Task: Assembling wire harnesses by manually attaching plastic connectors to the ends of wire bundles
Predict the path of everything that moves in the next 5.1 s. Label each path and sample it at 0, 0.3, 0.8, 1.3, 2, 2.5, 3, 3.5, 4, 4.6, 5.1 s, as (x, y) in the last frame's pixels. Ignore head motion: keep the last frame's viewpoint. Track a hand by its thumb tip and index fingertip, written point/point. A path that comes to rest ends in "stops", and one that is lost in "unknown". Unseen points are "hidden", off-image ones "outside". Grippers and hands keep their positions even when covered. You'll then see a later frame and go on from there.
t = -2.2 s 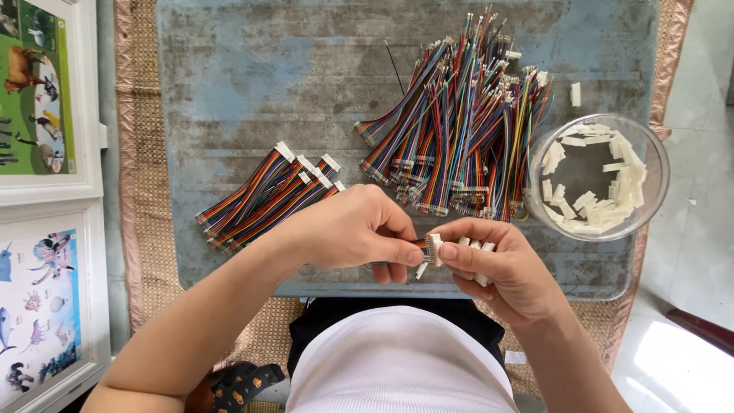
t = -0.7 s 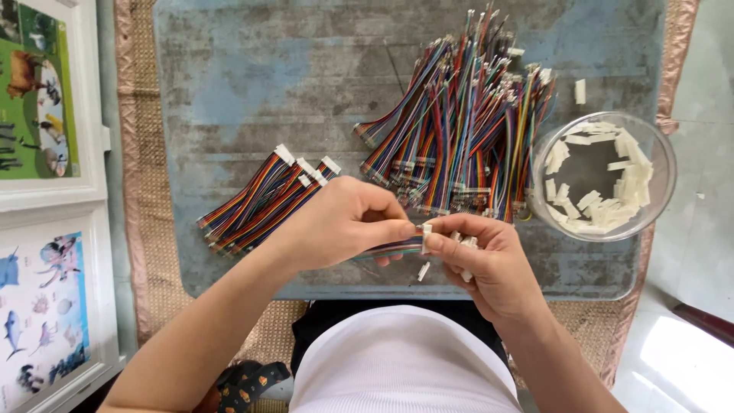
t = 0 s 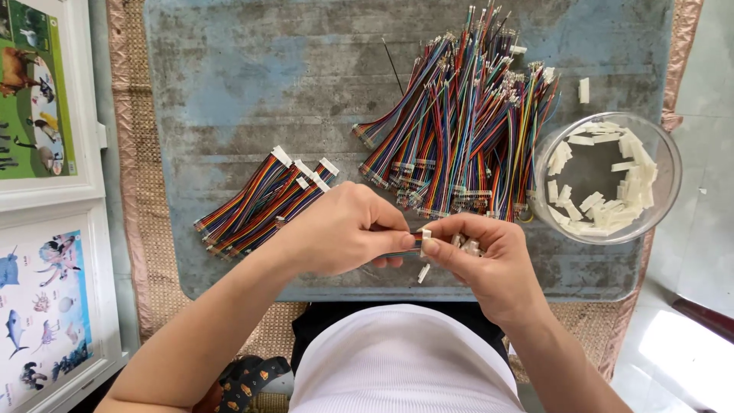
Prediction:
rainbow ribbon cable: (384, 245) (389, 236) (345, 233) (292, 248) stops
white plastic connector: (425, 241) (426, 235) (409, 226) (339, 201) stops
rainbow ribbon cable: hidden hidden hidden (446, 159) (420, 210) (408, 259) (440, 242) (425, 237) (416, 259) (370, 295) (369, 290)
white plastic connector: hidden hidden hidden hidden hidden hidden hidden hidden (439, 249) (446, 264) (444, 268)
handful of white connectors: (466, 245) (466, 247) (460, 245) (495, 238) (469, 280) (478, 277) (489, 275) (484, 258) (486, 269) (495, 267) (495, 268)
left hand: (409, 241)/(409, 256) (401, 244)/(394, 255) (400, 226)/(396, 235) (434, 209)/(422, 215) (436, 204)/(450, 207) (451, 221)/(460, 229) (455, 249)/(460, 253) (435, 238)/(440, 248) (434, 273)/(440, 277) (431, 294)/(429, 298) (425, 289)/(425, 295)
right hand: (422, 242)/(424, 230) (423, 236)/(428, 224) (420, 227)/(420, 219) (464, 214)/(461, 210) (425, 282)/(421, 286) (466, 246)/(446, 242) (469, 218)/(449, 222) (474, 213)/(444, 206) (447, 254)/(439, 235) (454, 271)/(443, 254) (452, 276)/(440, 256)

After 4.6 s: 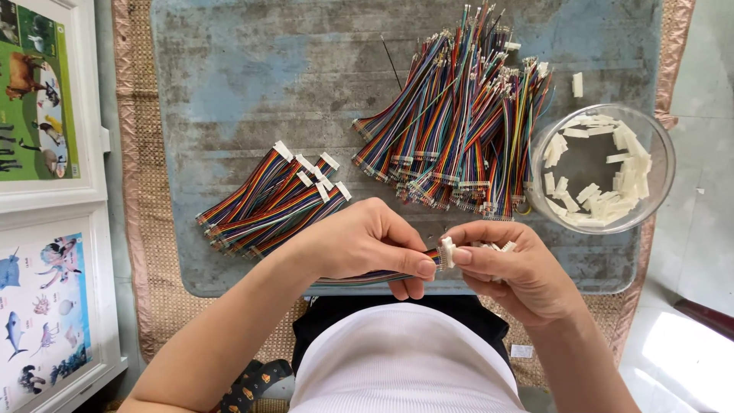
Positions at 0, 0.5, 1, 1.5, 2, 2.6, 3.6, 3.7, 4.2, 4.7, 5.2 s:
rainbow ribbon cable: (373, 276) (372, 271) (371, 265) (373, 264) (369, 259) (382, 255) (392, 239) (392, 247) (390, 244) (402, 243) (392, 234)
white plastic connector: (447, 251) (445, 254) (444, 252) (442, 252) (437, 248) (438, 248) (438, 239) (431, 248) (438, 236) (443, 238) (438, 241)
handful of white connectors: (495, 252) (495, 253) (494, 248) (490, 250) (489, 250) (490, 249) (486, 244) (479, 253) (485, 242) stops
left hand: (433, 276)/(431, 280) (427, 271)/(427, 277) (428, 270)/(426, 273) (424, 265)/(426, 269) (420, 266)/(421, 268) (425, 256)/(425, 264) (414, 246)/(416, 264) (412, 252)/(407, 270) (415, 221)/(423, 226) (411, 230)/(423, 238) (417, 230)/(423, 241)
right hand: (455, 257)/(444, 241) (453, 262)/(441, 243) (450, 260)/(442, 242) (449, 259)/(446, 244) (444, 256)/(440, 242) (440, 253)/(440, 240) (438, 247)/(441, 237) (430, 255)/(434, 241) (438, 245)/(438, 232) (444, 245)/(441, 231) (439, 251)/(436, 237)

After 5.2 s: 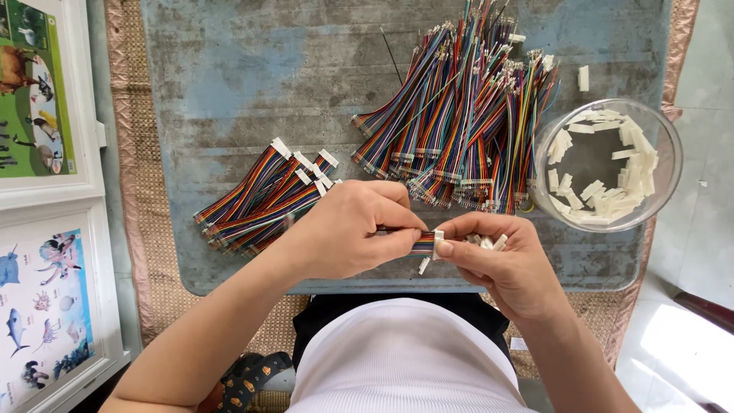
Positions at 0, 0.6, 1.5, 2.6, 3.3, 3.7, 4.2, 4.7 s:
rainbow ribbon cable: (390, 237) (379, 237) (258, 239) stops
white plastic connector: (438, 243) (429, 234) (280, 186) stops
rainbow ribbon cable: hidden hidden (460, 148) (436, 179) (414, 248) (412, 247) (406, 249) (391, 251)
handful of white connectors: (487, 243) (474, 242) (483, 234) (480, 266) (498, 254) (492, 253) (486, 251) (471, 227)
left hand: (417, 232)/(422, 242) (418, 241)/(396, 253) (443, 176)/(438, 192) (450, 182)/(467, 176) (454, 223)/(460, 232) (451, 220)/(452, 233) (449, 216)/(455, 221) (440, 215)/(447, 219)
right hand: (438, 251)/(436, 237) (426, 238)/(429, 227) (474, 189)/(454, 192) (443, 256)/(437, 265) (480, 195)/(476, 240) (470, 196)/(439, 197) (468, 194)/(444, 191) (488, 193)/(447, 170)

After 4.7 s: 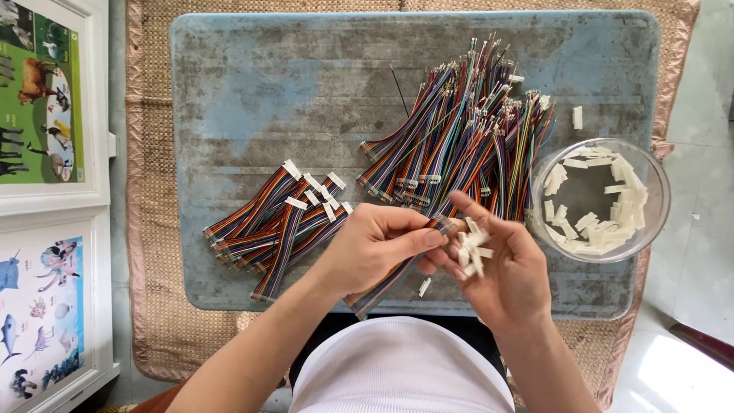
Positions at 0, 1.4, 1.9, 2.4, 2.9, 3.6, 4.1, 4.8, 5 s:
rainbow ribbon cable: (397, 270) (388, 269) (385, 293) (367, 296) (357, 295) (356, 287) stops
white plastic connector: hidden hidden (438, 248) (439, 269) (437, 280) stops
handful of white connectors: (473, 249) (465, 268) (469, 275) (482, 286) (481, 294) (484, 292) stops
left hand: (445, 237)/(451, 241) (428, 246)/(437, 251) (433, 284)/(435, 288) (426, 291)/(418, 301) (420, 298)/(403, 309) (417, 299)/(417, 299) (416, 296)/(415, 300) (416, 296)/(417, 299) (415, 289)/(417, 296)
right hand: (490, 218)/(451, 194) (491, 226)/(433, 214) (448, 242)/(435, 235) (448, 275)/(437, 260) (444, 285)/(431, 269) (444, 285)/(436, 266) (444, 287)/(436, 268) (449, 289)/(439, 273) (450, 284)/(439, 266)

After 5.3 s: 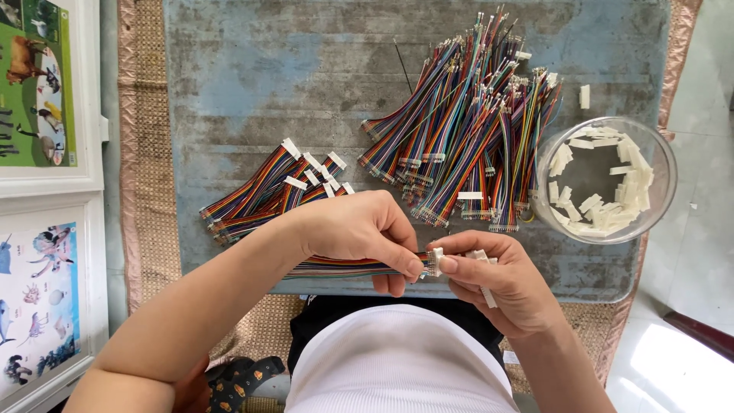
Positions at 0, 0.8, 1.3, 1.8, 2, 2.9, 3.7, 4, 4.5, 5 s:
rainbow ribbon cable: (353, 267) (355, 267) (357, 268) (356, 267) (357, 270) (398, 241) (394, 253) (394, 259) (408, 237) (414, 236)
white plastic connector: (436, 262) (438, 257) (438, 261) (437, 257) (437, 253) (431, 245) (425, 246) (428, 249) (439, 235) (446, 232)
handful of white connectors: (483, 273) (485, 272) (483, 269) (483, 263) (481, 261) (472, 257) (469, 255) (473, 255) (480, 249) (486, 247)
left hand: (416, 274)/(417, 277) (423, 267)/(407, 277) (423, 271)/(407, 278) (422, 270)/(409, 277) (422, 264)/(408, 273) (419, 248)/(405, 262) (406, 241)/(411, 252) (411, 245)/(415, 254) (429, 224)/(429, 227) (434, 221)/(440, 218)
right hand: (443, 266)/(435, 249) (444, 262)/(433, 244) (446, 265)/(436, 250) (442, 259)/(435, 251) (441, 255)/(438, 246) (434, 248)/(434, 244) (424, 245)/(426, 237) (429, 249)/(429, 240) (443, 235)/(439, 225) (450, 234)/(445, 222)

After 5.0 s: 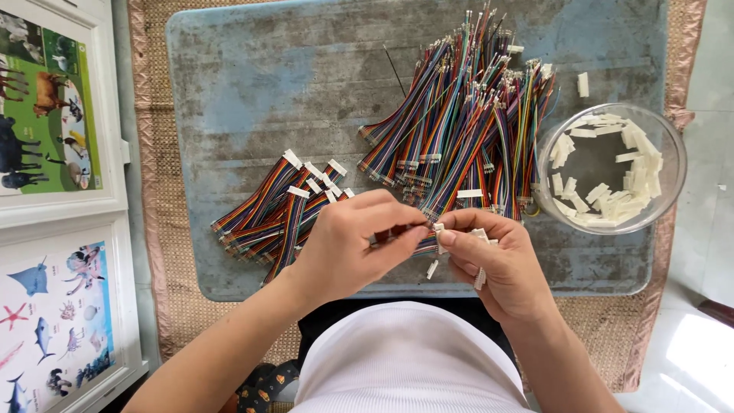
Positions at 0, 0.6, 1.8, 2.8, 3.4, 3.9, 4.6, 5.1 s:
rainbow ribbon cable: (401, 243) (401, 242) (386, 250) (361, 286) (393, 239) (393, 242) (393, 236) (383, 239)
white plastic connector: (439, 236) (440, 236) (441, 235) (436, 251) (440, 238) (435, 243) (434, 238) (430, 235)
left hand: (420, 228)/(426, 225) (420, 235)/(406, 238) (407, 218)/(414, 222) (414, 250)/(406, 254) (424, 244)/(418, 243) (417, 241)/(406, 252) (422, 237)/(417, 244) (415, 245)/(405, 246)

